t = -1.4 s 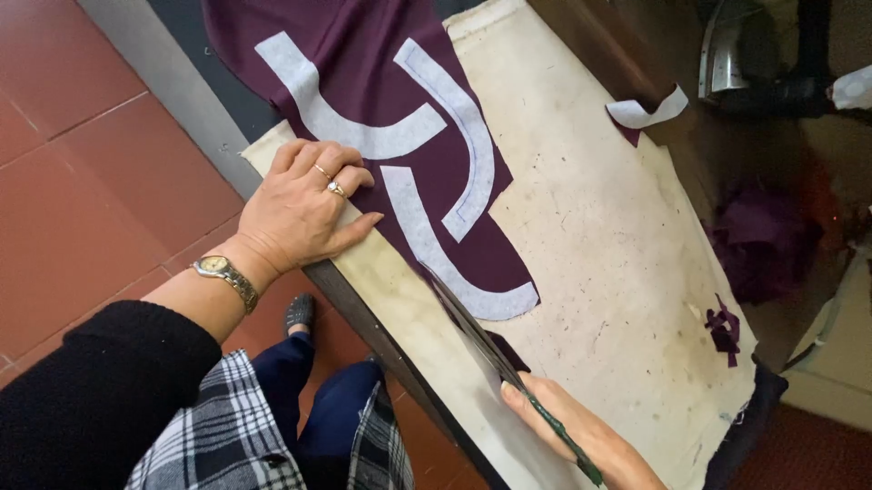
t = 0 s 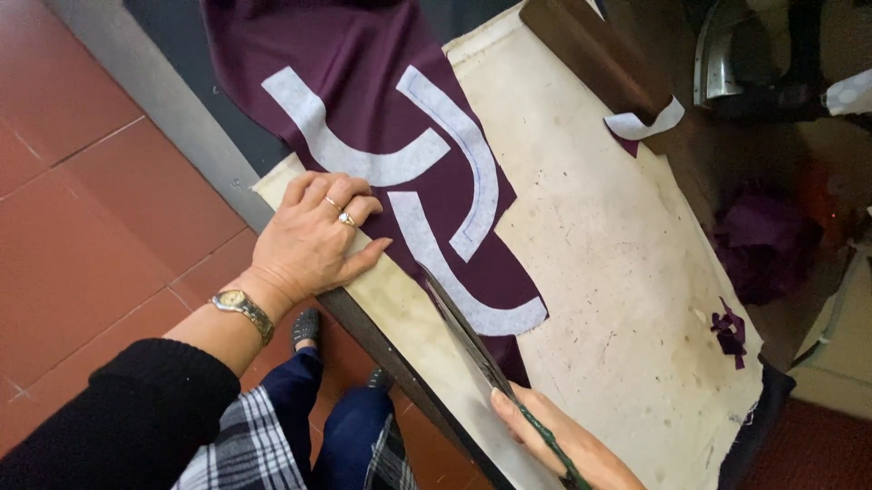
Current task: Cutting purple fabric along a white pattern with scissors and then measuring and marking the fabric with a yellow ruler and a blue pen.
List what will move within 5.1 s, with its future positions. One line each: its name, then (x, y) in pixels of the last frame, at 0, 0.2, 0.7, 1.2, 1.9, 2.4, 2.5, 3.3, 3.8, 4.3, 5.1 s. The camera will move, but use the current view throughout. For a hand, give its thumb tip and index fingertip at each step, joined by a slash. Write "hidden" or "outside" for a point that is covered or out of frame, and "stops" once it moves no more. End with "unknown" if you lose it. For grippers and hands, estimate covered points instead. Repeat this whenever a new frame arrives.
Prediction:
green-handled tailor's scissors: (497, 378) (494, 375) (489, 370) (474, 352) (469, 342) (460, 336) (459, 336) (446, 320) (441, 316) (442, 322) (620, 460)
purple fabric with white curved patterns: (399, 136) (400, 135) (399, 135) (395, 131) (392, 132) (390, 134) (390, 134) (394, 135) (393, 136) (391, 136) (386, 156)
left hand: (391, 240)/(372, 205) (390, 237)/(374, 204) (389, 236)/(373, 202) (380, 223)/(371, 203) (375, 223)/(368, 203) (371, 220)/(366, 205) (370, 221)/(367, 206) (373, 224)/(364, 205) (372, 225)/(364, 205) (371, 225)/(369, 201) (410, 264)/(426, 250)
right hand: (503, 488)/(488, 389) (490, 441)/(495, 391) (482, 383)/(507, 424) (472, 371)/(484, 413) (460, 353)/(476, 396) (444, 338)/(457, 380) (441, 335)/(456, 377) (431, 324)/(450, 374) (426, 317)/(443, 369) (424, 321)/(451, 372) outside/(605, 483)

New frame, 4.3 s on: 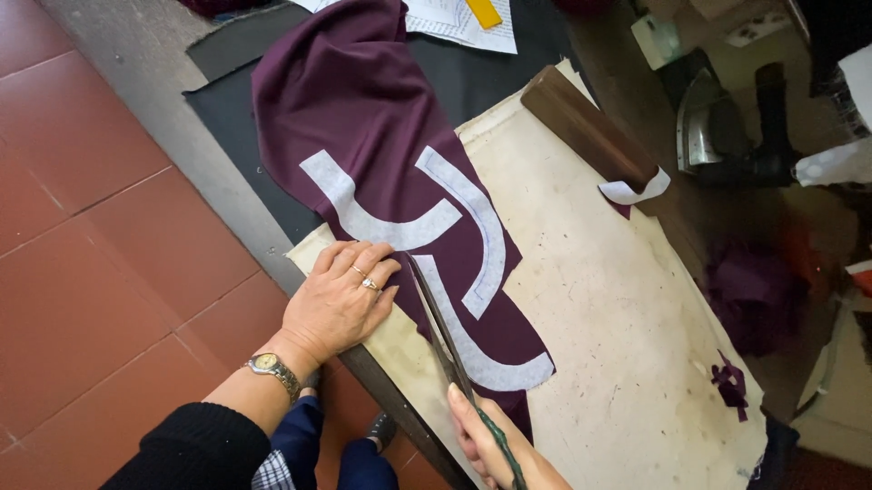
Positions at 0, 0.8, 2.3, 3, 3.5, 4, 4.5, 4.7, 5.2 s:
green-handled tailor's scissors: (462, 380) outside (632, 466) (638, 464) (663, 465) (674, 361) (656, 324) (647, 317) (637, 310)
purple fabric with white curved patterns: (409, 200) (417, 226) stops
left hand: (395, 287)/(395, 266) (430, 323)/(445, 310) (524, 417)/(539, 382) (521, 420)/(537, 383) (533, 442)/(553, 407) (560, 437)/(561, 399) stops
right hand: (446, 379)/(471, 430) outside (633, 480)/outside outside/(639, 486) outside/(661, 469) (691, 379)/(700, 377) (679, 341)/(686, 330) (669, 335)/(669, 324) (653, 327)/(664, 308)

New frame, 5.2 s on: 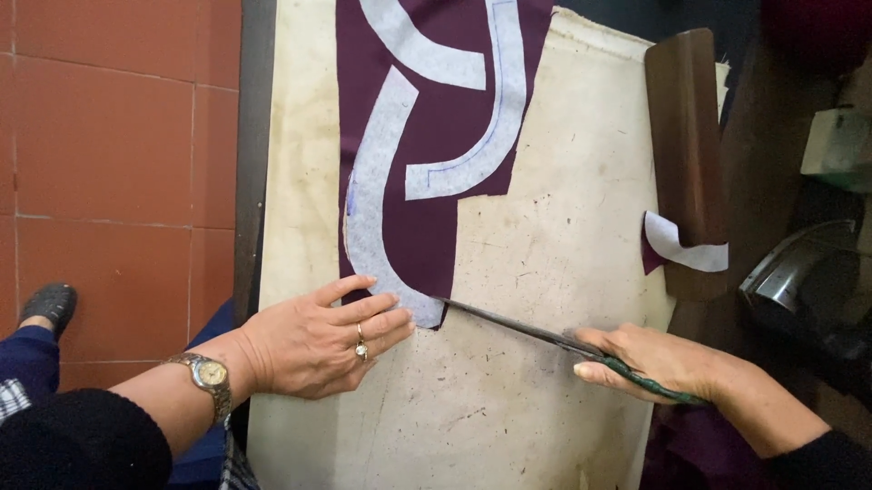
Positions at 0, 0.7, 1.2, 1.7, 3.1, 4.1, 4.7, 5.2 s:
green-handled tailor's scissors: (572, 346) (569, 348) (558, 348) (555, 357) (512, 382) (487, 389) (480, 394) (461, 392)
left hand: (376, 366)/(415, 329) (376, 365)/(413, 328) (374, 370)/(415, 329) (374, 370)/(413, 329) (369, 370)/(395, 335) (366, 366)/(384, 338) stops
right hand: (573, 372)/(601, 369) (570, 377)/(592, 372) (558, 374)/(583, 375) (554, 384)/(586, 387) (507, 403)/(533, 417) (476, 410)/(501, 430) (469, 414)/(500, 438) (446, 411)/(475, 435)

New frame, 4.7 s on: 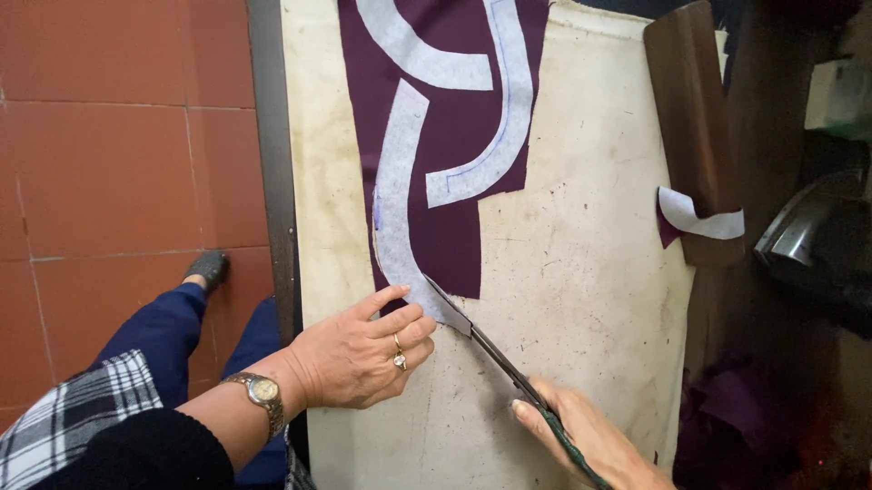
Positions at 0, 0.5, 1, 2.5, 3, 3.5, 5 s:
green-handled tailor's scissors: (522, 384) (506, 386) (497, 395) (456, 384) (436, 374) (425, 360) (405, 332)
left hand: (416, 370)/(425, 344) (419, 363)/(425, 344) (364, 270)/(397, 255) (367, 267)/(393, 248) (367, 266)/(389, 246) (367, 263)/(386, 245) (360, 173)/(399, 165)
right hand: (514, 405)/(546, 423) (494, 405)/(525, 424) (483, 414)/(513, 438) (443, 434)/(452, 375) (413, 386)/(414, 424) (406, 370)/(398, 409) (385, 335)/(367, 342)

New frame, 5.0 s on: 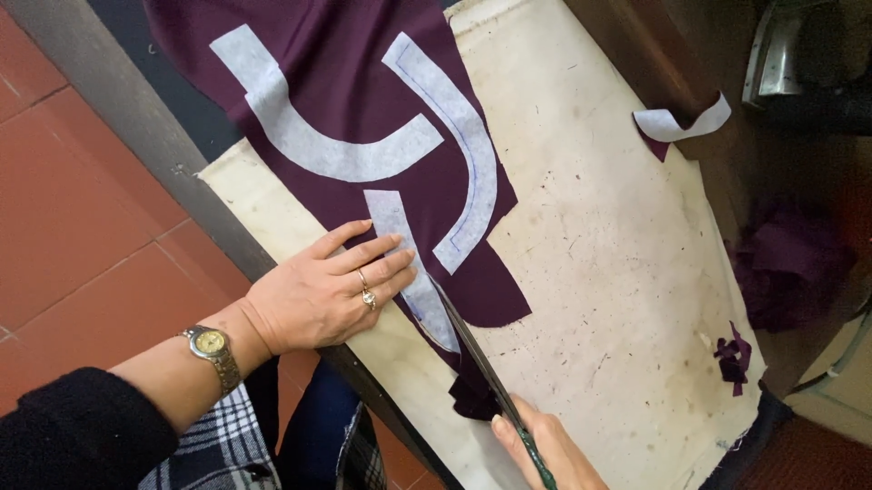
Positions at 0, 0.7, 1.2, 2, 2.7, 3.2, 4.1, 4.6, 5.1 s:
green-handled tailor's scissors: (499, 391) (483, 378) (472, 365) (463, 348) (452, 335) (448, 327) (445, 317) (493, 338) (641, 325)
left hand: (390, 300)/(416, 273) (391, 290)/(409, 266) (385, 290)/(399, 267) (385, 288)/(395, 267) (381, 285)/(393, 266) (381, 285)/(392, 266) (378, 285)/(392, 265) (386, 287)/(401, 261) (395, 305)/(426, 280)
right hand: (490, 413)/(472, 408) (473, 400)/(463, 421) (463, 387)/(446, 401) (455, 370)/(432, 381) (441, 354)/(418, 352) (442, 351)/(416, 351) (437, 346)/(424, 372) (488, 376)/(490, 377) (616, 348)/(648, 337)

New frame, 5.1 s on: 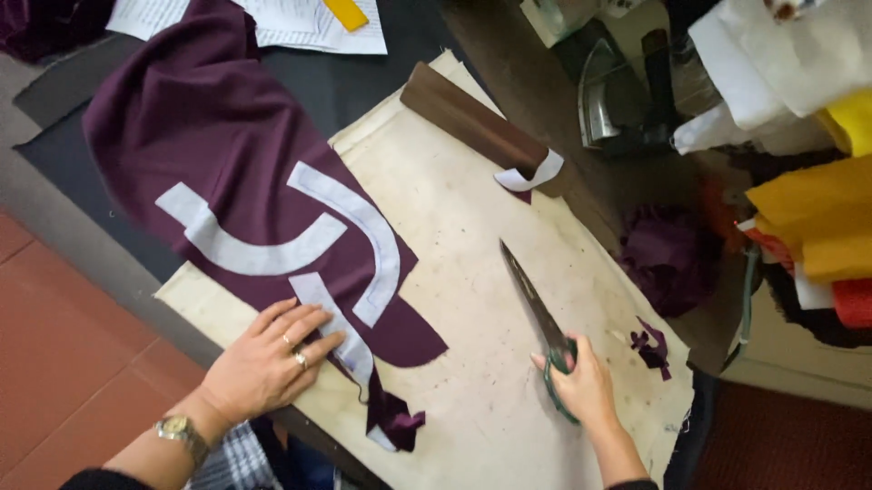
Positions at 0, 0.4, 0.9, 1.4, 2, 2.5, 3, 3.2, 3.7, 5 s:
green-handled tailor's scissors: (549, 333) (549, 325) (549, 325) (545, 321) (497, 331) (415, 302) (397, 283) (402, 288) (546, 392) (576, 472)
purple fabric with white curved patterns: (266, 197) (266, 197) (266, 197) (272, 215) (280, 213) (278, 219) (278, 217) (280, 212) (288, 212) (288, 212)
purple fabric offcut strip: (395, 419) (395, 419) (395, 419) (395, 419) (399, 398) (398, 403) (396, 404) (398, 398) (407, 388) (425, 328)
left hand: (325, 358)/(346, 333) (346, 382)/(357, 353) (361, 404)/(358, 389) (316, 384)/(307, 376) (293, 344)/(287, 348) (291, 350)/(282, 354) (292, 350)/(285, 352) (293, 349)/(287, 351) (377, 418)/(371, 415) (451, 380)/(443, 381)
right hand: (535, 357)/(562, 342) (518, 366)/(526, 350) (474, 381)/(479, 364) (560, 375)/(569, 325) (498, 356)/(497, 339) (428, 313)/(430, 312) (411, 301)/(425, 289) (416, 308)/(437, 291) (537, 407)/(553, 423) (547, 476)/(572, 472)

